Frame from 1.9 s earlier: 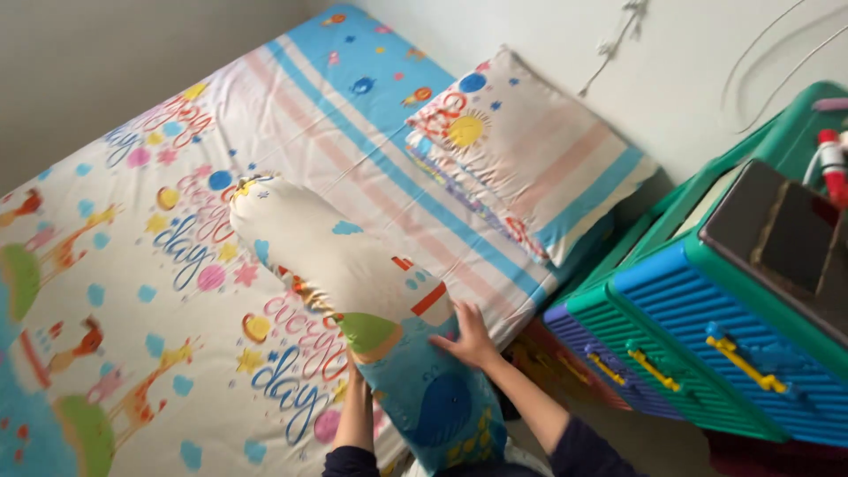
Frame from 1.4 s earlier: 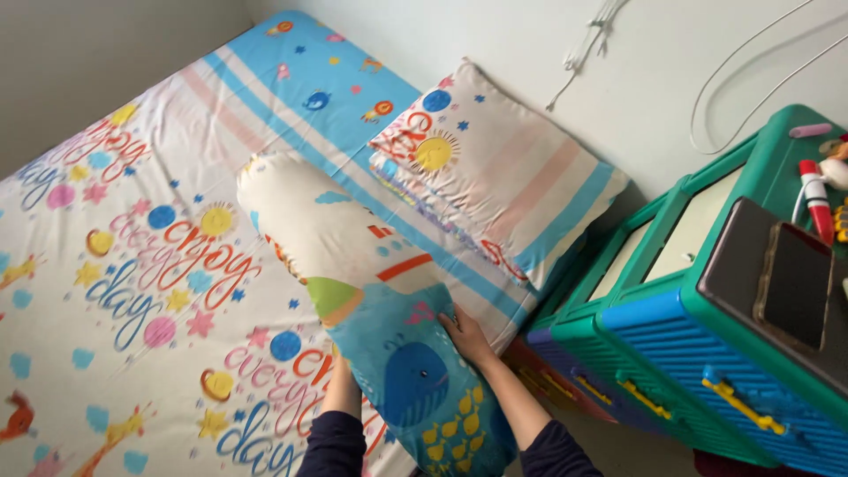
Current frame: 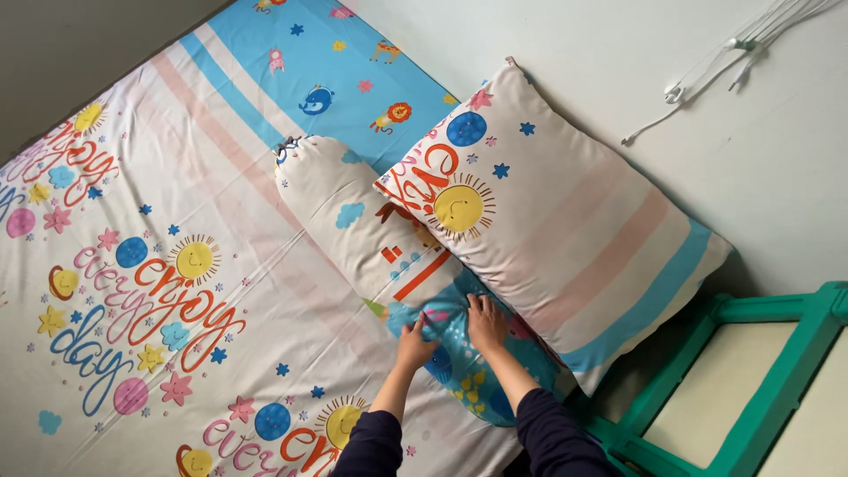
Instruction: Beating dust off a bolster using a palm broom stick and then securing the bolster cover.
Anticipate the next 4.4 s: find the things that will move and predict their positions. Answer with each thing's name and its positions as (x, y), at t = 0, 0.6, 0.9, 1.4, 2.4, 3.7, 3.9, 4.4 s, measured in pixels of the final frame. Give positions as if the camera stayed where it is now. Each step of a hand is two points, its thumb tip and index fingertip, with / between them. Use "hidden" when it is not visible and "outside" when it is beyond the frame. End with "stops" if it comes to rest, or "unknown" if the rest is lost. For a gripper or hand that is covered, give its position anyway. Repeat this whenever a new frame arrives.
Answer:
left hand: (438, 340)/(421, 309) (414, 352)/(397, 331) (391, 367)/(375, 351) outside/(305, 452) outside outside outside outside
right hand: (469, 308)/(470, 295) (461, 346)/(468, 323) (447, 370)/(451, 345) (403, 441)/(400, 410) outside outside outside outside

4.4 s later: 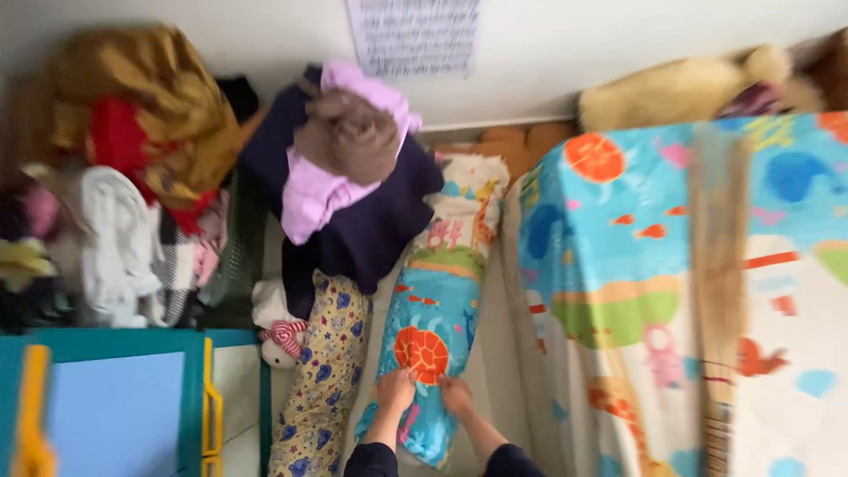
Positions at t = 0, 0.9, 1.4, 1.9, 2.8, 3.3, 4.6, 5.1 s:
blue and white cartoon-print bolster: (439, 294) (434, 393) (502, 378) (636, 464) outside outside (785, 411) (804, 410)
left hand: (417, 367)/(411, 369) (438, 323)/(435, 333) (490, 366)/(471, 311) (685, 400)/(654, 380) outside outside (775, 376)/(760, 383) (777, 375)/(755, 379)
right hand: (441, 370)/(442, 379) (481, 329)/(477, 336) (584, 354)/(591, 375) (670, 466)/(650, 442) outside outside (818, 394)/(826, 400) (806, 423)/(818, 396)

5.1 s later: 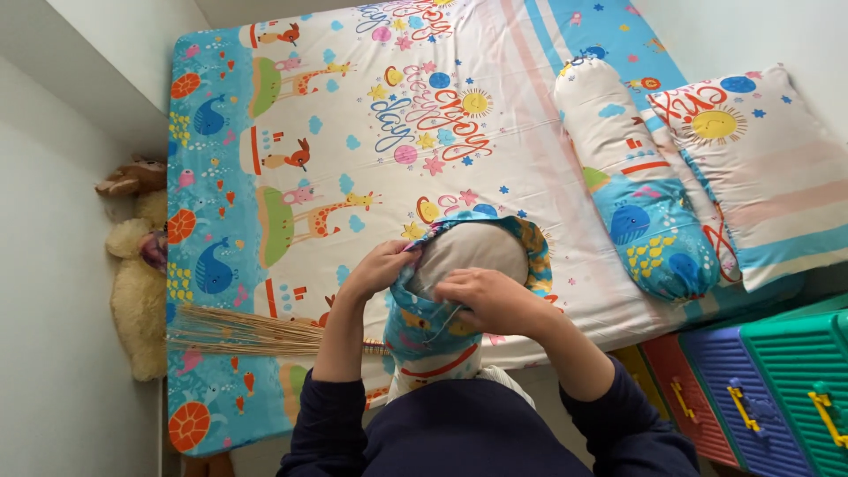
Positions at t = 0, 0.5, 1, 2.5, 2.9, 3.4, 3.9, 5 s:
blue and white cartoon-print bolster: (448, 311) (453, 314) (453, 311) (434, 321) (461, 372) (469, 386) (438, 332) (430, 341)
left hand: (418, 252)/(420, 262) (424, 264)/(418, 279) (420, 259)/(423, 267) (379, 265)/(382, 282) (430, 358)/(423, 361) (475, 370)/(455, 370) (413, 291)/(413, 290) (415, 290)/(410, 286)
right hand: (457, 322)/(438, 302) (463, 243)/(458, 241) (449, 287)/(420, 262) (490, 329)/(493, 315) (523, 426)/(531, 398) (535, 432)/(546, 397) (409, 414)/(432, 399) (421, 274)/(420, 270)

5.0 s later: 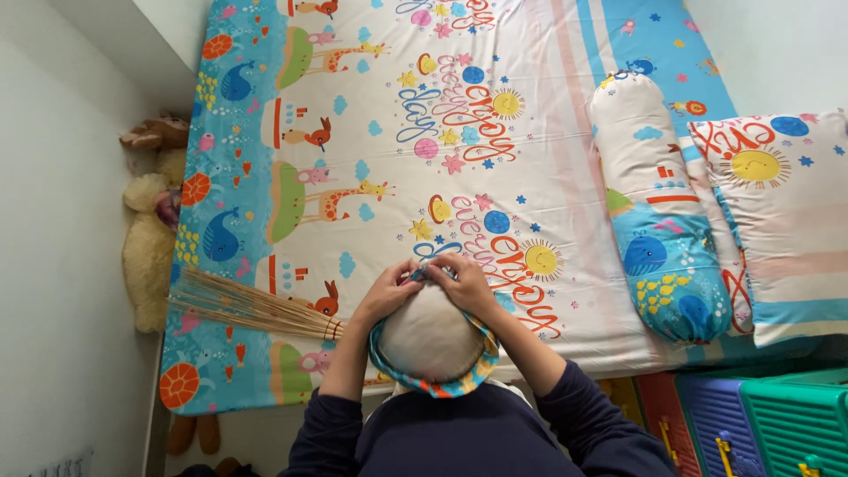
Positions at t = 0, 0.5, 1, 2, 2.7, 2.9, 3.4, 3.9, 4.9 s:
blue and white cartoon-print bolster: (433, 339) (442, 346) (451, 350) (449, 347) (454, 353) (461, 358) (444, 357) (435, 352) (457, 439)
left hand: (422, 287)/(418, 282) (434, 307)/(418, 276) (424, 305)/(408, 267) (441, 331)/(442, 324) (489, 367)/(458, 325) (470, 333)/(445, 288) (419, 269)/(428, 300) (415, 262)/(419, 295) (322, 405)/(350, 425)
right hand: (430, 272)/(430, 268) (438, 260)/(437, 259) (430, 249)/(428, 256) (408, 235)/(408, 240) (424, 206)/(424, 214) (430, 218)/(427, 224) (427, 201)/(431, 179) (431, 360)/(436, 338) (406, 465)/(426, 443)

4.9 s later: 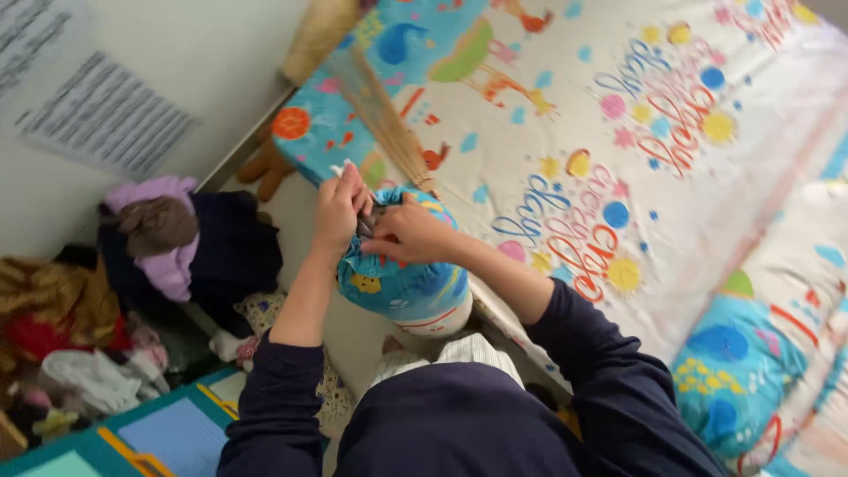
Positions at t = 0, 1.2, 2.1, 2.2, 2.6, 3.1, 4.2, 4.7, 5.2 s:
blue and white cartoon-print bolster: (408, 268) (346, 335) (492, 304) (509, 295) (508, 268) (473, 220) (471, 208) (478, 203) (485, 202)
left hand: (348, 156)/(352, 191) (312, 275)/(317, 275) (531, 187)/(504, 224) (557, 172)/(530, 207) (563, 142)/(544, 171) (505, 86)/(481, 119) (524, 128)/(534, 123) (509, 167)/(516, 157) (521, 168)/(519, 166)
right hand: (364, 243)/(387, 250) (324, 330)/(355, 327) (542, 310)/(588, 307) (555, 288)/(593, 290) (519, 260)/(518, 260) (475, 193)/(479, 181) (494, 176)/(491, 176) (515, 172)/(510, 171) (529, 175)/(521, 174)

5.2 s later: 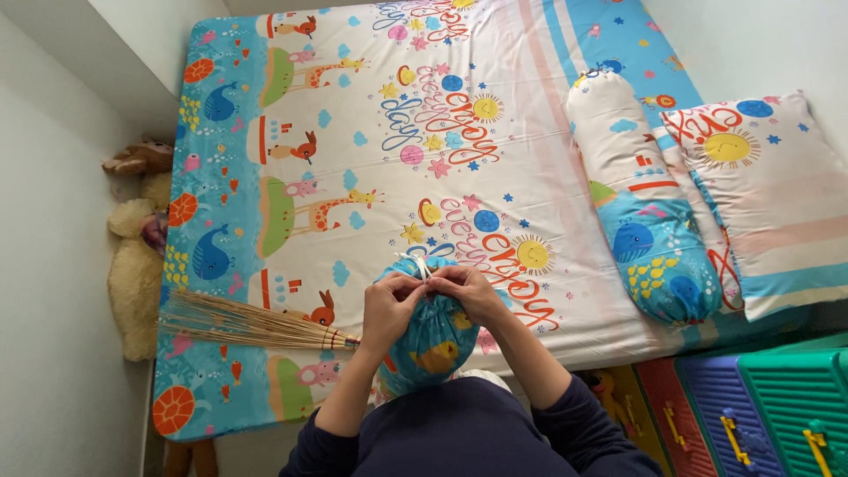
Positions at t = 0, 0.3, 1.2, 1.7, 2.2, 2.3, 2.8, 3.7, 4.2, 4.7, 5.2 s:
blue and white cartoon-print bolster: (427, 333) (428, 325) (427, 312) (427, 316) (428, 315) (428, 314) (428, 313) stops
left hand: (427, 286)/(423, 284) (420, 275)/(419, 279) (424, 273)/(426, 267) (429, 277)/(428, 265) (428, 277)/(433, 265) (427, 280)/(434, 268) (432, 280)/(416, 261) (429, 274)/(430, 276) (428, 273)/(427, 275) (428, 275)/(428, 274) (410, 266)/(410, 269)
right hand: (435, 279)/(429, 283) (439, 271)/(438, 268) (438, 269)/(436, 265) (438, 263)/(437, 260) (433, 273)/(428, 267) (433, 275)/(427, 270) (436, 272)/(429, 270) (441, 276)/(434, 273) (433, 277)/(432, 272) (437, 273)/(437, 269) (451, 268)/(451, 266)

